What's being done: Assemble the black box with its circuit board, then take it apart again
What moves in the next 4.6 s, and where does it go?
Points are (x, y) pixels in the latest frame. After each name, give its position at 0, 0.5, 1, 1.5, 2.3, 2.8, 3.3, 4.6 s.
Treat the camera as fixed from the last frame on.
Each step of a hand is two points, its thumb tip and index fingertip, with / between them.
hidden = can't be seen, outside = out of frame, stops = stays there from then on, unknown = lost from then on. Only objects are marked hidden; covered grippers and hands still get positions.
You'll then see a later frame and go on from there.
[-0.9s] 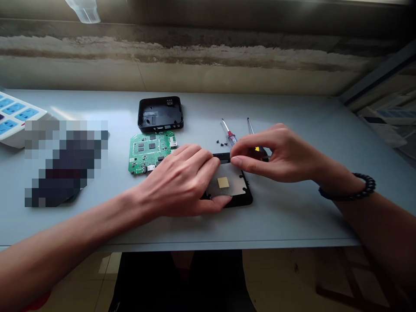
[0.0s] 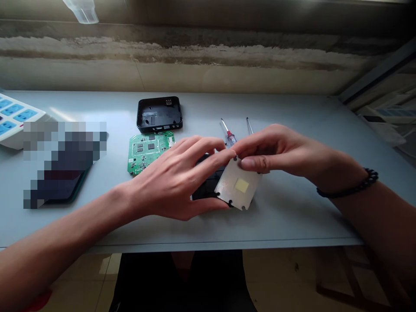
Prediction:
square metal plate with yellow pad: (239, 184) (238, 194) (235, 197) (225, 167) (214, 150) (215, 151) (215, 151) (217, 148)
left hand: (227, 198)/(239, 158) (229, 209)/(236, 166) (224, 208)/(233, 171) (218, 182)/(220, 152) (212, 167)/(209, 133) (207, 164)/(212, 135) (203, 162)/(213, 136) (215, 168)/(213, 129)
right hand: (237, 166)/(225, 170) (236, 177)/(241, 159) (235, 184)/(253, 161) (233, 171)/(227, 152) (222, 178)/(215, 137) (221, 168)/(219, 136) (220, 167)/(224, 136) (223, 167)/(223, 132)

